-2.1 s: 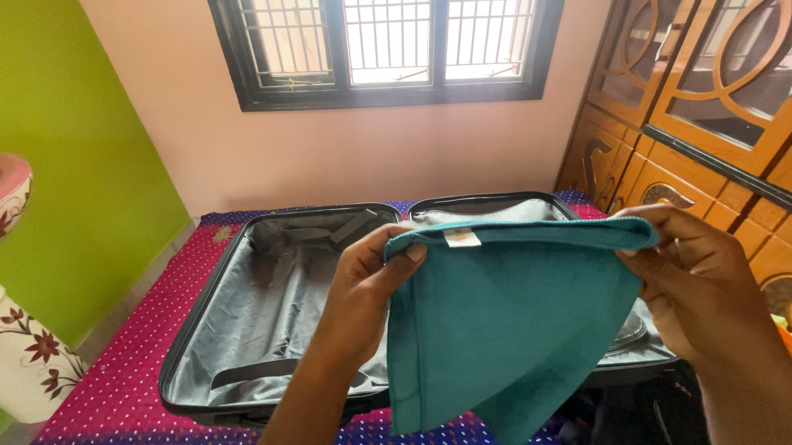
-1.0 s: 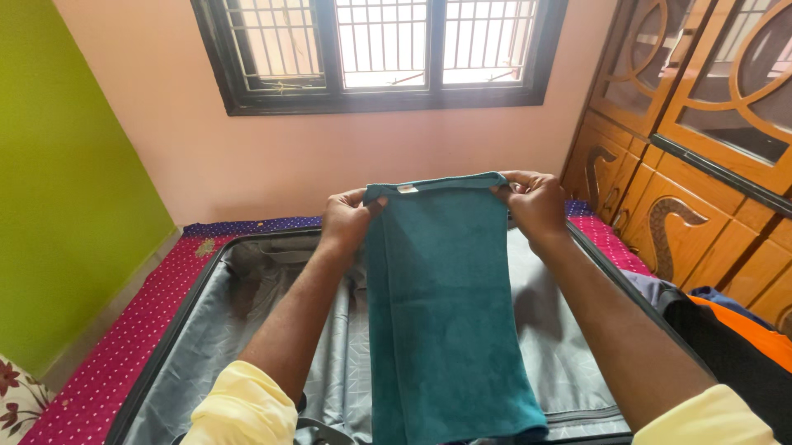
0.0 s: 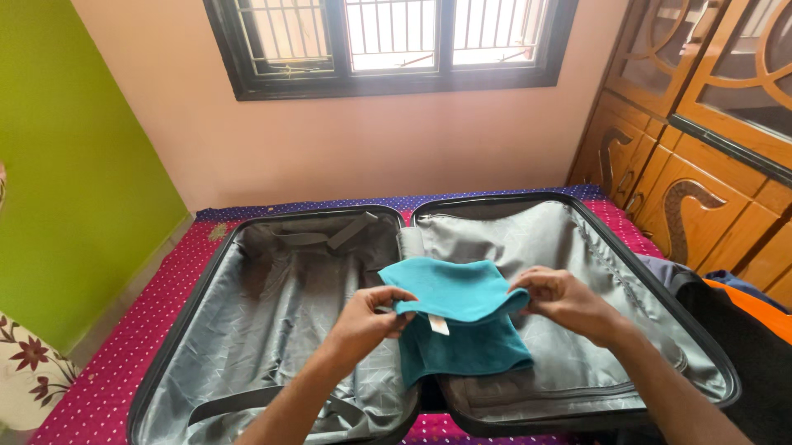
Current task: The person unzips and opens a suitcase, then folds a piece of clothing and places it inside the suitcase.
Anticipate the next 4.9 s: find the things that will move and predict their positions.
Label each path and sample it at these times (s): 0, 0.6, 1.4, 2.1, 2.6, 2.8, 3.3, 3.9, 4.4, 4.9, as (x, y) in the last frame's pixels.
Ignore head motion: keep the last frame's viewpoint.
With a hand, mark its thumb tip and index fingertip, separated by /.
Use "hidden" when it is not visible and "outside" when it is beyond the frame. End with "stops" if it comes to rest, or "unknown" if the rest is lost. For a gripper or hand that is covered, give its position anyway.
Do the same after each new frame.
teal cloth: (454, 309) (455, 323) (450, 327) (446, 322) (449, 317) (448, 316) (448, 311) (452, 318) (452, 321) (446, 311)
left hand: (404, 314)/(417, 302) (406, 358)/(418, 349) (402, 315)/(405, 324) (394, 315)/(399, 312) (397, 318)/(392, 297) (393, 316)/(390, 294) (388, 311)/(386, 288) (381, 309)/(387, 312) (377, 304)/(391, 310) (389, 314)/(373, 285)
right hand: (521, 310)/(509, 297) (512, 334)/(525, 342) (489, 315)/(513, 327) (496, 306)/(488, 299) (503, 304)/(495, 294) (505, 305)/(496, 293) (509, 307)/(498, 290) (522, 299)/(523, 298) (509, 294)/(506, 299) (500, 304)/(508, 266)

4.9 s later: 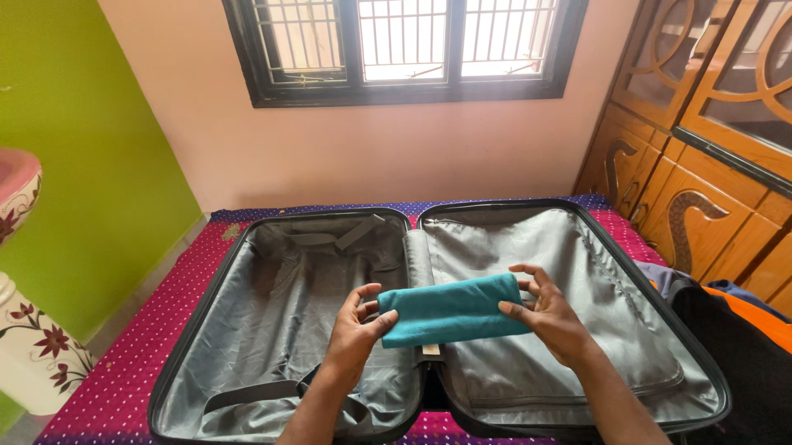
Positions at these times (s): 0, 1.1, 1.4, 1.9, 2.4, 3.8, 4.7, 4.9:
teal cloth: (449, 311) (405, 317) (398, 324) (383, 344) (383, 360) stops
left hand: (395, 313)/(380, 285) (368, 372)/(371, 352) (369, 390)/(376, 367) (365, 411)/(360, 343) (381, 413)/(360, 368) (386, 410)/(402, 389) (366, 401)/(382, 372) (372, 419)/(385, 389)
right hand: (501, 305)/(509, 270) (433, 263)/(435, 245) (415, 262)/(414, 243) (381, 281)/(381, 271) (382, 303)/(382, 303) (377, 349)/(375, 334) (382, 379)/(365, 322) (393, 397)/(367, 321)

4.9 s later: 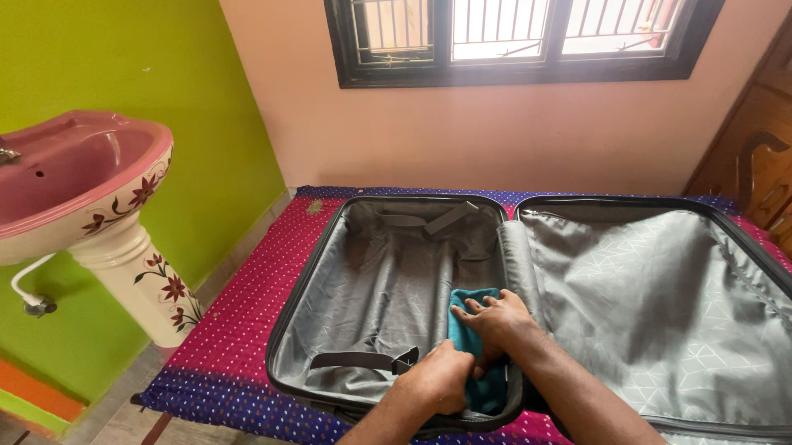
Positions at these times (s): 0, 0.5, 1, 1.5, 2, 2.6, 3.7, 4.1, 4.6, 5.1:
left hand: (459, 402)/(472, 376) (465, 402)/(456, 370) (462, 415)/(457, 405) (465, 400)/(456, 399) (446, 350)/(446, 363) (441, 338)/(448, 340) (619, 335)/(628, 328) (719, 355)/(731, 325) outside outside
right hand: (479, 386)/(453, 306) (483, 393)/(451, 308) (482, 398)/(448, 306) (484, 397)/(446, 304) (455, 330)/(444, 291) (531, 306)/(527, 296) outside outside outside outside

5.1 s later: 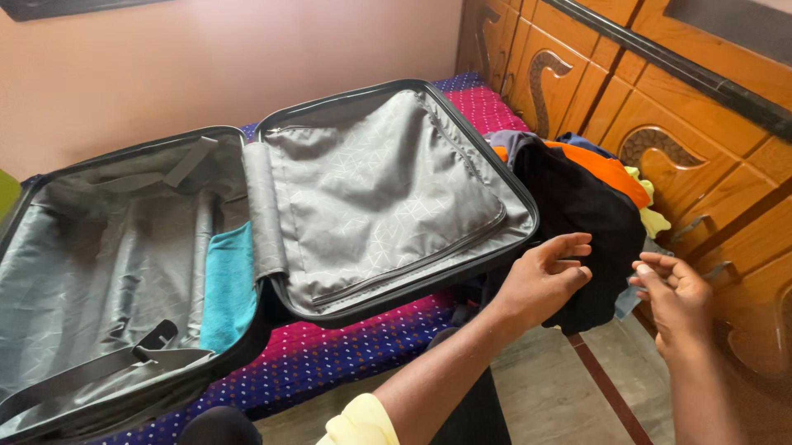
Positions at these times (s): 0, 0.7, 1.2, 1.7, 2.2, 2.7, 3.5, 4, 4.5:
black track pants: (588, 229) (588, 229) (580, 230) (595, 225) (612, 231) (657, 292) (745, 217) (766, 204) (699, 245)
left hand: (582, 276)/(585, 241) (557, 290)/(546, 270) (561, 310)/(552, 281) (626, 327)/(639, 272) (681, 270)/(669, 246) (691, 204)/(677, 182) (723, 54)/(732, 34) (732, 39)/(712, 17) (701, 125)/(705, 113)
right hand: (641, 267)/(640, 258) (599, 312)/(618, 314) (614, 313)/(607, 313) (645, 283)/(632, 284) (605, 320)/(668, 285) (700, 295)/(732, 282) outside outside outside

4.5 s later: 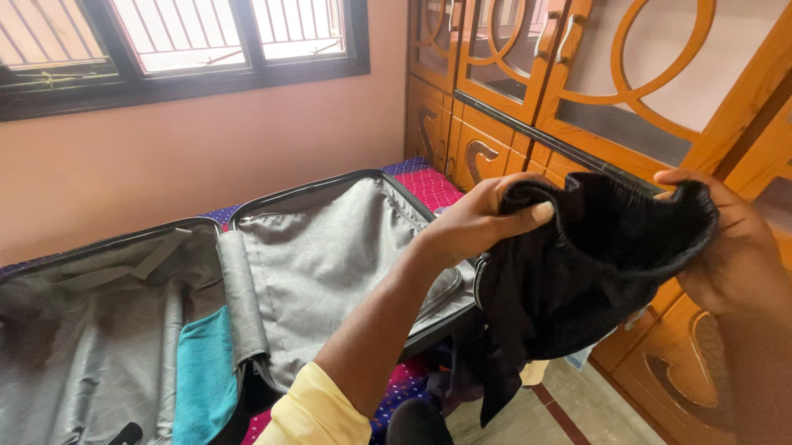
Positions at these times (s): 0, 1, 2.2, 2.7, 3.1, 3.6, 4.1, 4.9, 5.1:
black track pants: (575, 290) (661, 266) (666, 373) (637, 360) (629, 351) (552, 330) (465, 294) (485, 235) (484, 199)
left hand: (549, 214)/(557, 203) (620, 128)/(623, 106) (647, 265)/(663, 276) (612, 242)/(623, 236) (590, 301)/(571, 230) (563, 257)/(565, 217) (492, 154)/(487, 123) (449, 56)/(437, 9) outside
right hand: (694, 195)/(667, 180) outside outside/(790, 210) (760, 174)/(761, 178) (783, 144)/(756, 134) (536, 186)/(533, 162) (572, 268)/(525, 285) (465, 338)/(474, 306) (505, 286)/(520, 258)

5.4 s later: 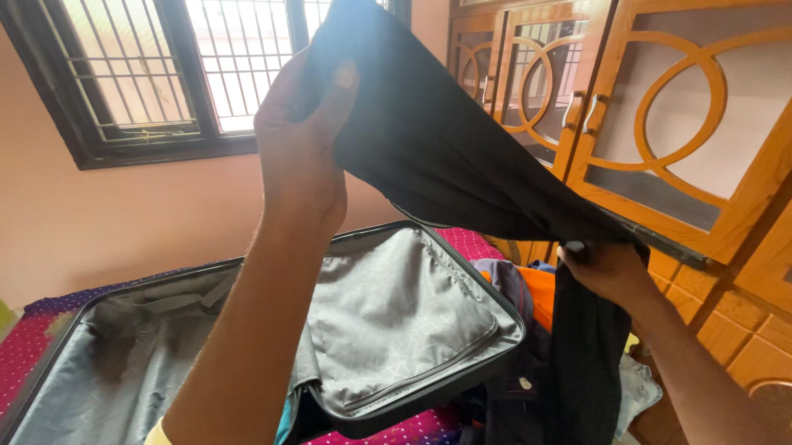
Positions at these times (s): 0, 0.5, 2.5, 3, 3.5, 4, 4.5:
black track pants: (495, 192) (426, 172) (324, 327) (307, 335) (277, 349) (261, 376) (268, 375)
left hand: (347, 72)/(340, 41) (226, 136)/(221, 124) unknown
right hand: (562, 253)/(575, 238) (522, 170)/(509, 162) (331, 255)/(329, 261) (348, 269)/(345, 273) (323, 310)/(320, 300) outside outside

